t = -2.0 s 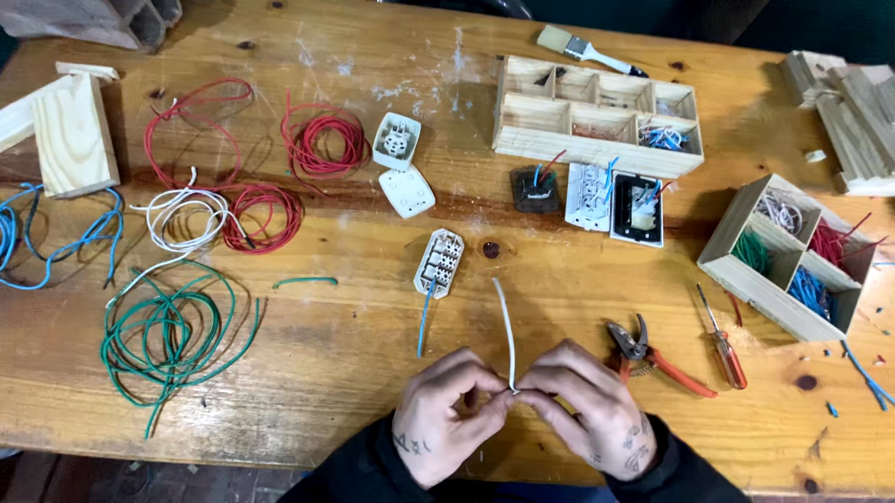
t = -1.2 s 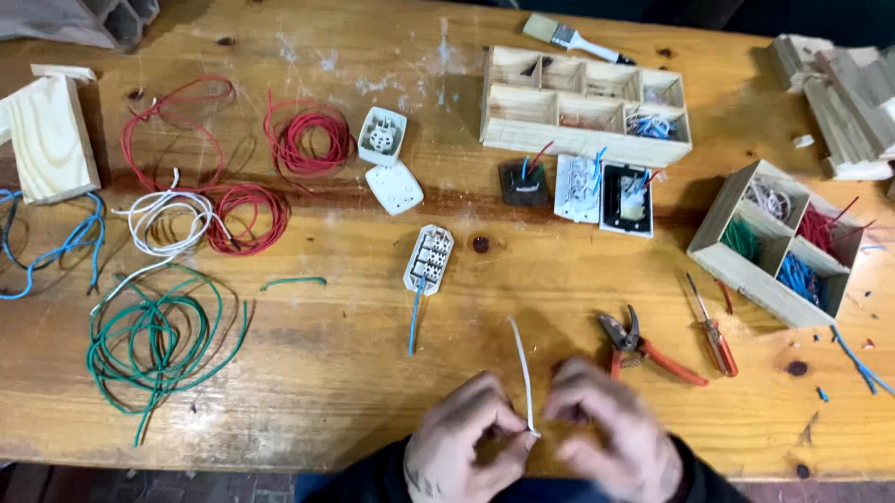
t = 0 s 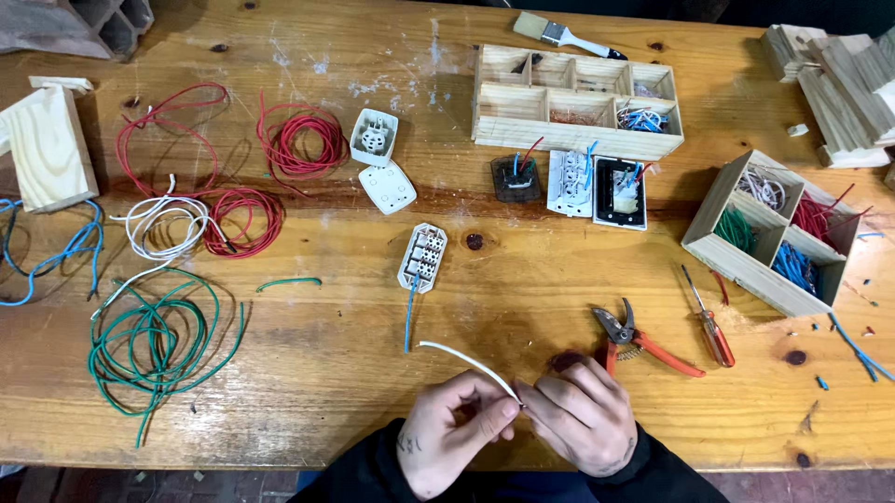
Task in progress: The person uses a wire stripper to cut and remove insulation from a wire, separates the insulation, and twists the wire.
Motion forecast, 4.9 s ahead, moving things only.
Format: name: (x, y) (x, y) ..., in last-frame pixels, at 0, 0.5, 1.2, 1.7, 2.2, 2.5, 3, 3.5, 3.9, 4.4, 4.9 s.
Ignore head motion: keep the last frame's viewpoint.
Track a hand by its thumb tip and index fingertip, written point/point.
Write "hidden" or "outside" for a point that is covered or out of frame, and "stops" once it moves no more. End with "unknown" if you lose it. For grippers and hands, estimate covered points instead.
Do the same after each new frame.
short white wire: (475, 363) (507, 333) (547, 359) (580, 392) (554, 371) (486, 365) (458, 381) (482, 372) (497, 360) (480, 371) (477, 367)
left hand: (514, 406)/(512, 413) (512, 395)/(508, 393) (498, 383)/(492, 384) (512, 396)/(508, 404) (506, 414)/(518, 398) (495, 420)/(490, 425) (490, 443)/(482, 450) (519, 429)/(493, 444) (526, 426)/(501, 435) (492, 381)/(513, 371) (495, 369)/(510, 363)
right hand: (522, 408)/(520, 386) (525, 398)/(524, 381) (515, 372)/(516, 367) (539, 387)/(532, 383) (540, 386)/(528, 381) (503, 388)/(484, 364) (503, 438)/(499, 426) (533, 417)/(526, 423) (541, 412)/(535, 412) (544, 395)/(529, 393) (527, 397)/(515, 379)

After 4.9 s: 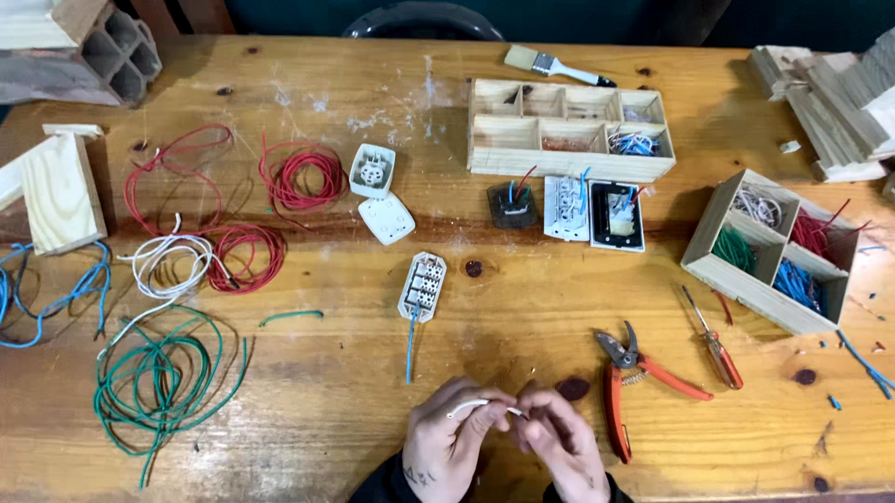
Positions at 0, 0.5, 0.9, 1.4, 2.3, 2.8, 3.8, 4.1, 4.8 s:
short white wire: (480, 402) (467, 386) (492, 385) (488, 396) (474, 386) (477, 387) (450, 364) (453, 401) (486, 393)
orange-handled cutters: (632, 370) (632, 370) (632, 370) (632, 370) (569, 445) (583, 481) (573, 445) (601, 424) (578, 405)
left hand: (497, 406)/(512, 398) (475, 388)/(496, 406) (505, 400)/(523, 404) (510, 431)/(524, 419) (502, 421)/(506, 404) (506, 413)/(512, 411) (480, 388)/(501, 377) (495, 406)/(494, 396) (479, 406)/(471, 368)
right hand: (531, 432)/(519, 412) (510, 444)/(497, 436) (529, 444)/(509, 434) (587, 438)/(624, 383) (569, 443)/(558, 415) (520, 451)/(542, 433) (543, 443)/(556, 393) (553, 431)/(572, 380) (542, 392)/(553, 351)

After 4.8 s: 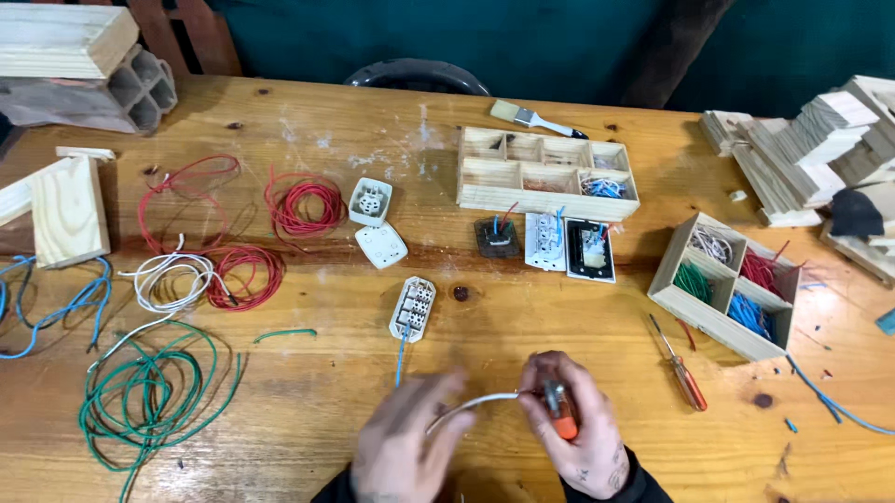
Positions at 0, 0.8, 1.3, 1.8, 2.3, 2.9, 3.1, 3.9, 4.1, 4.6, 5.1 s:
short white wire: (473, 402) (472, 396) (481, 399) (492, 419) (494, 438) (497, 458) (486, 459) (449, 424) (459, 417) (453, 420) (463, 430)
orange-handled cutters: (558, 408) (546, 372) (506, 435) (509, 441) (513, 430) (505, 440) (495, 439) (470, 431) (475, 423) (468, 422) (480, 426)
left hand: (467, 413)/(459, 377) (474, 402)/(484, 392) (484, 404)/(479, 395) (492, 427)/(488, 420) (491, 439)/(486, 441) (490, 471)/(490, 466) (484, 467)/(484, 462) (447, 430)/(448, 438) (450, 425)/(450, 431) (452, 429)/(454, 438) (459, 435)/(457, 440)
right hand: (525, 401)/(535, 362) (519, 389)/(516, 347) (489, 454)/(504, 402) (494, 454)/(513, 402) (493, 432)/(510, 394) (496, 464)/(499, 403) (487, 458)/(491, 411) (465, 449)/(472, 391) (465, 433)/(483, 388) (454, 428)/(476, 391) (468, 425)/(482, 397)

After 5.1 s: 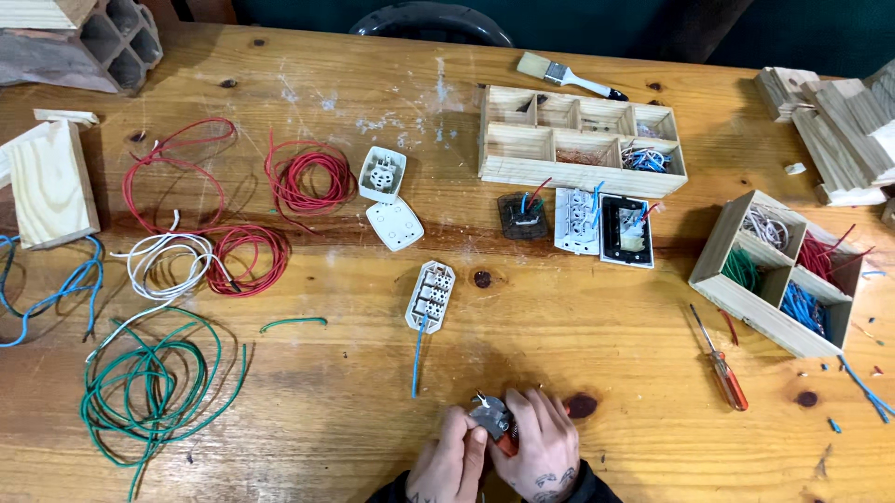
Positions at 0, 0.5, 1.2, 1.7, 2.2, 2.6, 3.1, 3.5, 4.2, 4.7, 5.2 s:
short white wire: (482, 423) (463, 421) (572, 459) (607, 462) (524, 451) (519, 427) (504, 396) (518, 397) (555, 466) (552, 466) (563, 485)
orange-handled cutters: (503, 428) (559, 422) (626, 484) (635, 468) (632, 466) (657, 450) (618, 441) (632, 452) (583, 438) stops
left hand: (479, 430)/(475, 433) (465, 411)/(473, 409) (563, 464)/(564, 460) (602, 464)/(591, 468) (529, 441)/(531, 433) (526, 429)/(533, 409) (505, 401)/(519, 393) (513, 405)/(527, 400) (556, 450)/(551, 438) (559, 451)/(549, 434) (565, 458)/(558, 464)
right hand: (489, 421)/(504, 392) (539, 423)/(545, 397) (606, 473)/(612, 465) (605, 456)/(611, 479) (603, 461)/(604, 446) (631, 446)/(634, 431) (601, 450)/(606, 410) (607, 445)/(607, 416) (550, 444)/(593, 411) (553, 455)/(598, 405) (552, 460)/(582, 404)

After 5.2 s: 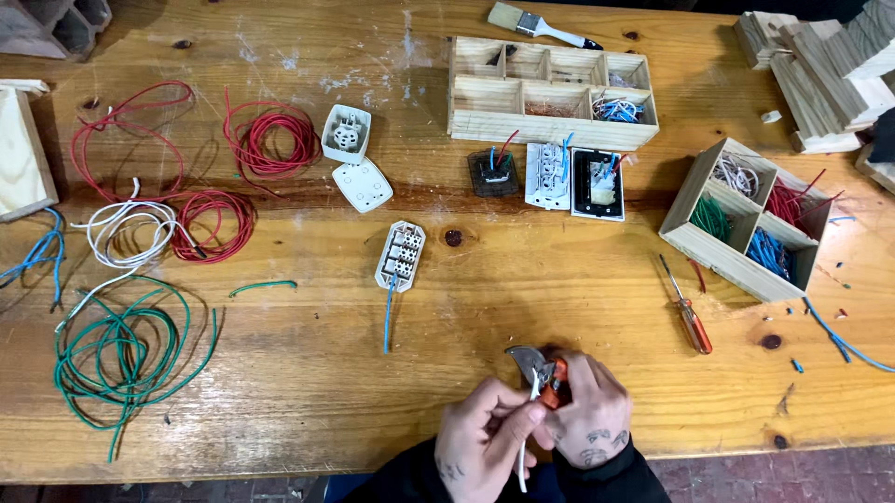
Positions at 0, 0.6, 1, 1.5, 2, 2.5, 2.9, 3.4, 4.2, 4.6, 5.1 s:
short white wire: (527, 425) (506, 385) (508, 387) (506, 391) (485, 374) (483, 380) (484, 375) (482, 380) (484, 379) (484, 385) (481, 395)
orange-handled cutters: (548, 381) (532, 394) (537, 393) (523, 398) (508, 394) (510, 394) (504, 394) (496, 400) (494, 396) (490, 397) (497, 390)
left hand: (530, 400)/(524, 407) (491, 388)/(502, 403) (503, 402)/(507, 382) (499, 402)/(504, 394) (479, 381)/(484, 395) (477, 390)/(485, 376) (475, 391)/(478, 389) (469, 393)/(477, 377) (467, 392)/(481, 389) (470, 406)/(480, 398) (469, 403)/(480, 403)
right hand: (518, 403)/(549, 352) (511, 403)/(536, 366) (511, 395)/(538, 368) (502, 399)/(519, 369) (494, 407)/(507, 365) (490, 402)/(511, 363) (483, 405)/(499, 367) (472, 400)/(492, 369) (466, 402)/(491, 363) (470, 397)/(473, 378) (479, 389)/(496, 365)

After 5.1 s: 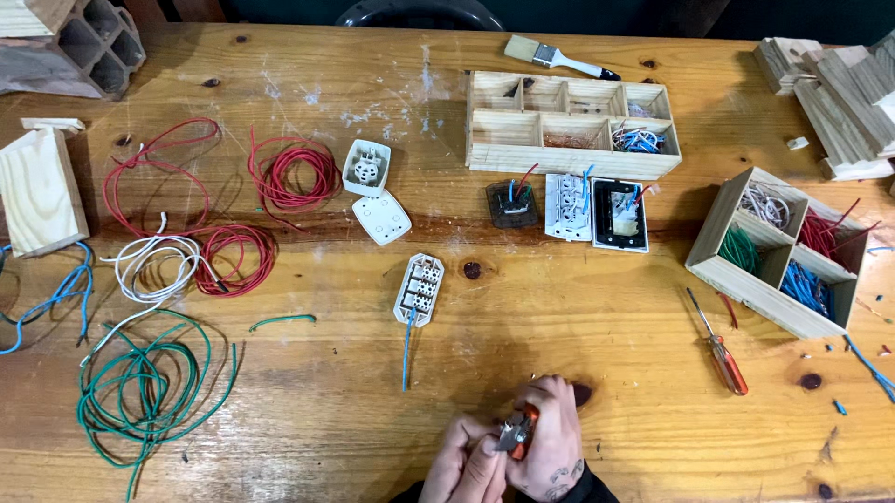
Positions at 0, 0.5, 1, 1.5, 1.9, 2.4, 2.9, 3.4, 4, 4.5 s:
short white wire: (502, 435) (498, 437) (492, 424) (487, 409) (483, 411) (475, 405) (475, 411) (468, 410) (468, 397) (480, 402)
orange-handled cutters: (519, 430) (514, 431) (513, 422) (511, 419) (507, 421) (503, 416) (501, 419) (512, 410) stops
left hand: (490, 444)/(501, 443) (489, 444)/(486, 454) (486, 428)/(484, 442) (483, 423)/(481, 434) (478, 423)/(474, 437) (475, 420)/(480, 429) (473, 422)/(476, 432) (477, 428)/(474, 404) (460, 413)/(465, 396) (474, 417)/(481, 396)
right hand: (501, 429)/(517, 403) (499, 426)/(509, 405) (494, 416)/(510, 399) (496, 412)/(506, 398) (488, 413)/(502, 402) (489, 412)/(502, 390) (486, 411)/(502, 393) (486, 422)/(508, 390) (502, 428)/(519, 382) (496, 426)/(515, 389)

